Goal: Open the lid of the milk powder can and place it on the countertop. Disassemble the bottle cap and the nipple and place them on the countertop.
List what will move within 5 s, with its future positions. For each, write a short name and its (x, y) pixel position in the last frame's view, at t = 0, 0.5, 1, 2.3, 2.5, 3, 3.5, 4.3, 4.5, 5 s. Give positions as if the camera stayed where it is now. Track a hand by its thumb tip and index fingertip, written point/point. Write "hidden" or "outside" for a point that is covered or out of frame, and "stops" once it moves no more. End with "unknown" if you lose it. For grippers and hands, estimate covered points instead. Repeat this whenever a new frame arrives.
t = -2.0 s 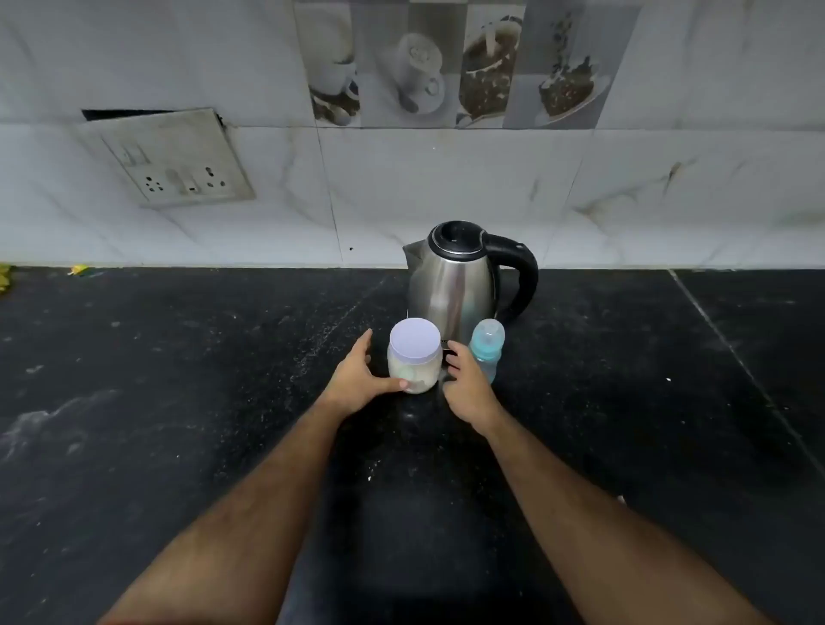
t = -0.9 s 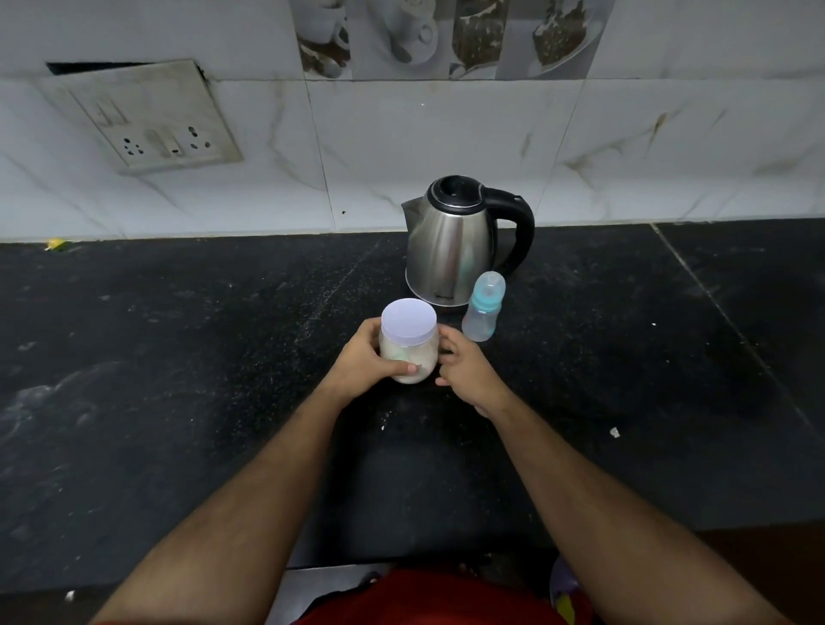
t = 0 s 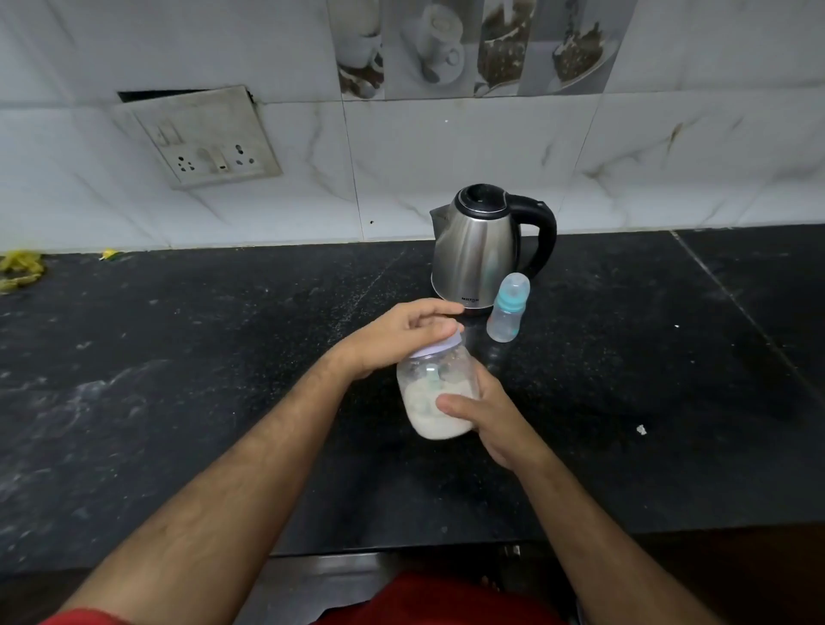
clear jar of milk powder: (438, 390) (448, 383) (435, 383) (456, 384) (464, 383) (462, 373) (459, 361) (457, 363) (453, 363) (410, 357)
round lavender lid: (438, 343) (441, 339) (443, 335) (448, 336) (452, 341) (404, 344) (350, 360) (339, 367) stops
small mint green scoop: hidden hidden hidden hidden hidden (462, 353) (460, 342) (458, 347) (453, 349) (409, 344)
left hand: (458, 328)/(465, 311) (479, 329)/(473, 305) (466, 312)/(447, 306) (477, 350)/(452, 302) (477, 361)/(453, 318) (383, 316)/(414, 333) (353, 365)/(340, 362) (338, 357)/(315, 357) (384, 363)/(383, 361) (386, 375)/(385, 355)
right hand: (434, 401)/(435, 356) (435, 387)/(441, 350) (413, 394)/(440, 346) (435, 406)/(459, 349) (442, 404)/(467, 350) (446, 406)/(469, 351) (444, 393)/(469, 342) (442, 395)/(465, 348) (437, 397)/(461, 348) (398, 391)/(418, 343)

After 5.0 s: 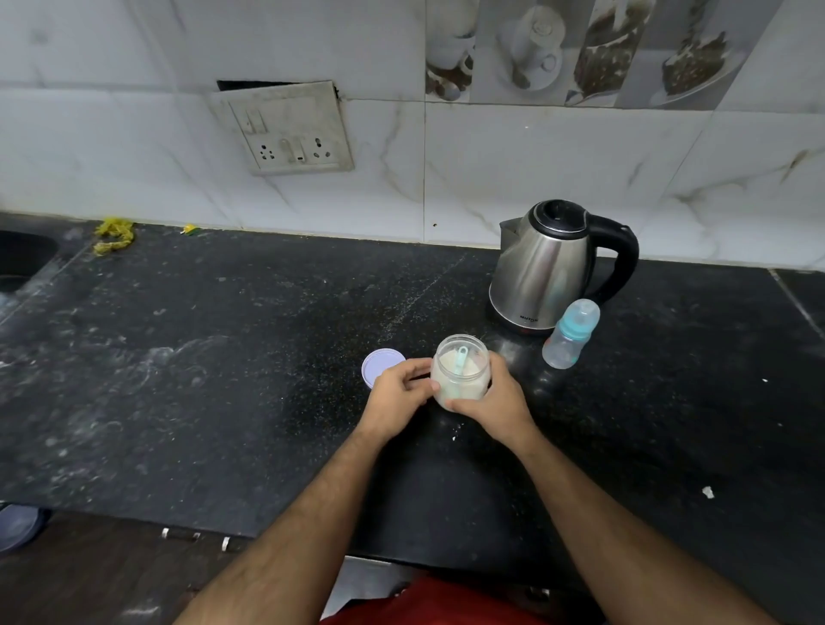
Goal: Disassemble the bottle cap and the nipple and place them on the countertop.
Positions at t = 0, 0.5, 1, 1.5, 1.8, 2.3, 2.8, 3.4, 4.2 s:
clear jar of milk powder: (460, 372) (436, 359) stops
clear baby bottle: (563, 348) (563, 348) (563, 348) (563, 348) (563, 348) (568, 352) (577, 391) (581, 435) (624, 450)
clear dome bottle cap: (581, 314) (581, 314) (581, 314) (581, 314) (581, 314) (583, 317) (583, 341) (585, 374) (596, 356)
nipple with turquoise ring: (575, 329) (575, 329) (575, 329) (575, 329) (575, 329) (577, 331) (581, 358) (587, 393) (633, 406)
small mint green scoop: (460, 358) (436, 345) stops
left hand: (434, 387)/(434, 366) (413, 375)/(417, 352) (419, 390)/(418, 381) (528, 375)/(526, 361) (559, 345)/(544, 316) (570, 347)/(565, 321) (577, 375)/(571, 359) (584, 374)/(586, 364) (597, 353)/(591, 338)
right hand: (444, 406)/(471, 360) (419, 391)/(442, 344) (451, 393)/(482, 352) (575, 383)/(579, 373) (592, 365)/(602, 333) (574, 356)/(573, 334) (565, 396)/(572, 366) (571, 432)/(568, 402) (606, 444)/(626, 426)

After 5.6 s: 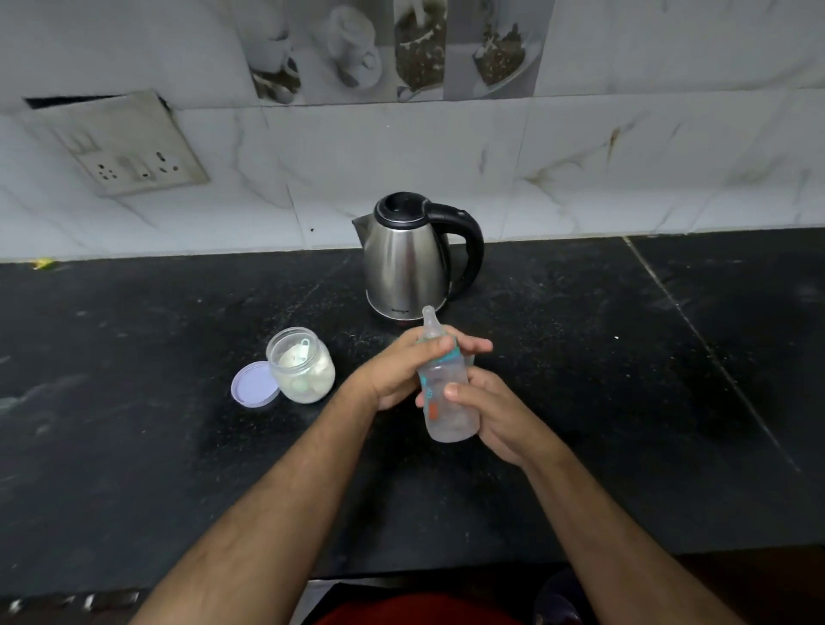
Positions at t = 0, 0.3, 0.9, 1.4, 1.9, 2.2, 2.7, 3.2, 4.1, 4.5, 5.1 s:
clear baby bottle: (449, 401) (435, 392) (440, 379) (434, 374) (440, 377) (430, 383) (438, 378) (439, 382) (480, 387) (483, 387) (473, 392)
nipple with turquoise ring: (437, 343) (418, 327) (429, 334) (416, 333) (427, 339) (409, 340) (424, 339) (416, 336) (418, 354) (416, 355) (411, 355)
left hand: (465, 334)/(480, 342) (449, 336)/(452, 341) (435, 316)/(445, 321) (435, 340)/(430, 332) (418, 348)/(434, 335) (439, 349)/(429, 317) (421, 355)/(429, 330) (432, 347)/(428, 338) (423, 374)/(416, 344) (417, 374)/(412, 343) (415, 385)/(412, 369)
right hand: (437, 382)/(421, 377) (414, 387)/(408, 381) (419, 388)/(429, 375) (419, 389)/(442, 378) (420, 392)/(441, 376) (408, 404)/(430, 387) (417, 397)/(438, 375) (420, 406)/(443, 374) (458, 406)/(479, 381) (462, 407)/(481, 379) (451, 412)/(474, 381)

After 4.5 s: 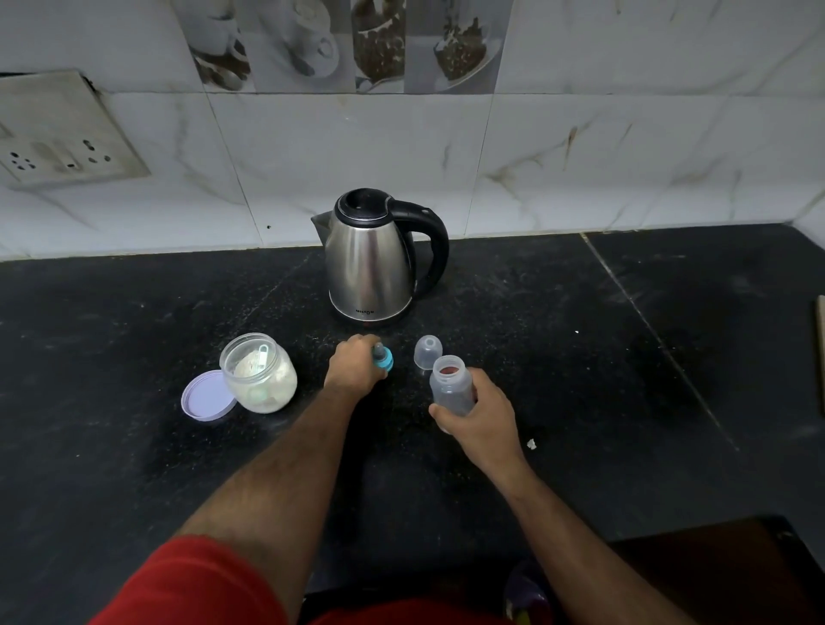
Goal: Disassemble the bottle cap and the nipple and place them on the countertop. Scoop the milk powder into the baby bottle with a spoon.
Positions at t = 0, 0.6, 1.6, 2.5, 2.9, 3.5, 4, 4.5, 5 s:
clear baby bottle: (452, 389) (442, 393) (336, 401) (331, 409) stops
small mint green scoop: (262, 356) (262, 356) (262, 356) (262, 356) (268, 358) (266, 364) (264, 370) (274, 362) (278, 361)
left hand: (384, 376)/(378, 344) (383, 388)/(380, 373) (312, 426)/(322, 401) (269, 400)/(218, 365) (273, 395)/(248, 346) (280, 403)/(256, 348) stops
right hand: (431, 410)/(450, 381) (420, 415)/(442, 382) (325, 428)/(336, 389) (311, 357)/(301, 363) (268, 348)/(256, 353) (267, 353)/(278, 357) (266, 359)/(263, 357) (274, 358)/(271, 356) (265, 365)/(256, 365)

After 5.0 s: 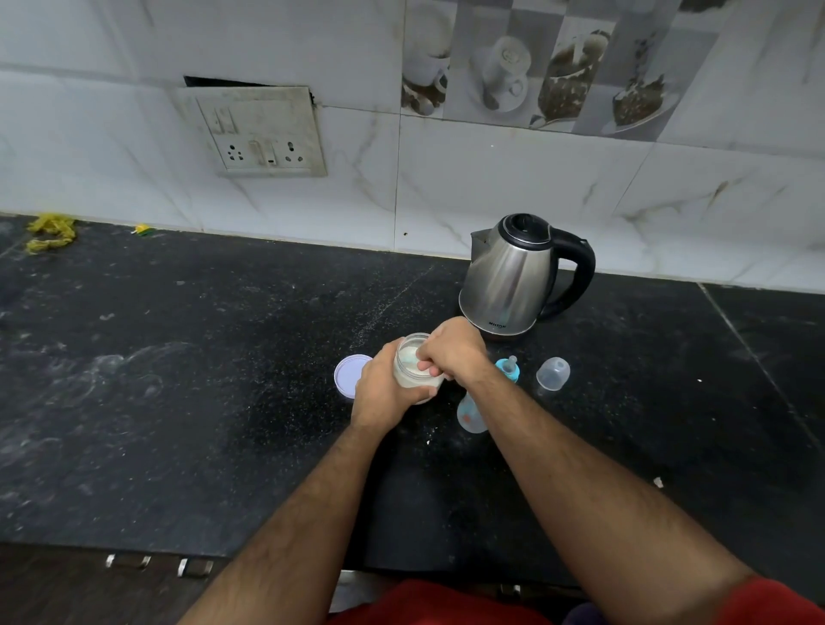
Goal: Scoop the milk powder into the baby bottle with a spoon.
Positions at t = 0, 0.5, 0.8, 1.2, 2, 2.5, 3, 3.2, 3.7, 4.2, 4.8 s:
small mint green scoop: (424, 357) (433, 357) (431, 355) (433, 358) (477, 350) (507, 385) (503, 389) (501, 390) (505, 379) (433, 343) (429, 348)
left hand: (437, 395)/(414, 344) (436, 394)/(413, 344) (435, 394)/(412, 345) (436, 394)/(412, 344) (429, 393)/(381, 344) (476, 413)/(465, 385) (483, 413)/(478, 384) (482, 412)/(475, 383) (472, 410)/(460, 387) (403, 394)/(393, 380) (420, 389)/(392, 351)
right hand: (429, 358)/(423, 357) (465, 357)/(453, 361) (465, 354)/(455, 362) (465, 356)/(456, 363) (508, 358)/(503, 360) (538, 387)/(535, 390) (530, 393)/(524, 392) (529, 397)/(524, 391) (538, 386)/(532, 385) (468, 334)/(460, 342) (443, 334)/(433, 346)

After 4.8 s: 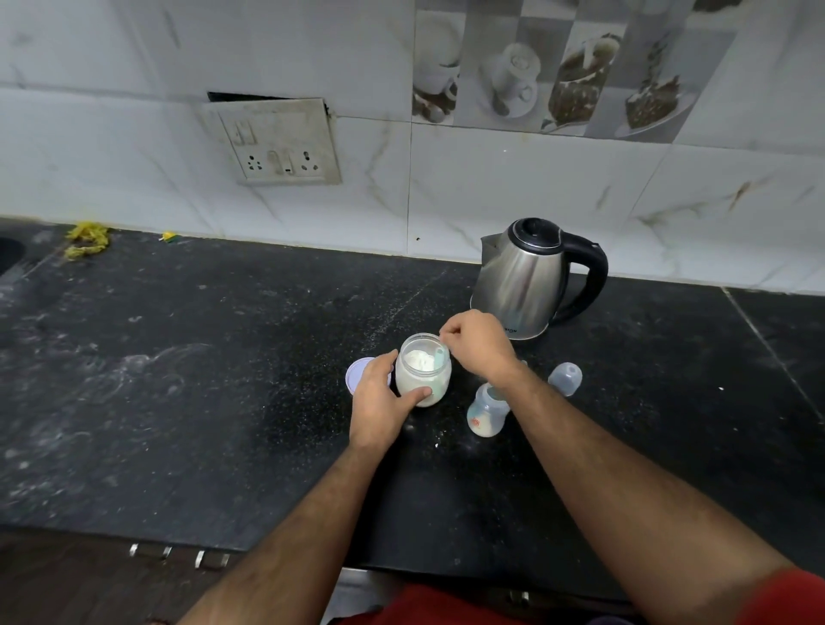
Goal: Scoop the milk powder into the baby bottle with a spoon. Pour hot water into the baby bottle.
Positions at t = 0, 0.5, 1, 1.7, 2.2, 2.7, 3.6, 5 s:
clear baby bottle: (489, 411) (489, 411) (489, 411) (492, 385) (492, 383) (492, 383) (491, 383) (483, 400)
small mint green scoop: (438, 352) (405, 359) stops
steel kettle with black handle: (520, 281) (520, 281) (520, 281) (520, 281) (522, 280) (519, 277) (633, 342) (614, 404)
left hand: (428, 392)/(401, 354) (414, 385)/(398, 351) (475, 429)/(456, 392) (511, 403)/(494, 368) (509, 401)/(492, 371) (514, 400)/(491, 376) (506, 405)/(488, 381) (492, 421)/(482, 384)
right hand: (451, 338)/(441, 350) (447, 355)/(436, 356) (523, 334)/(509, 331) (582, 299)/(614, 275) (568, 289)/(574, 284) (566, 285)/(571, 277) (712, 339)/(724, 343) (680, 364)/(681, 368)

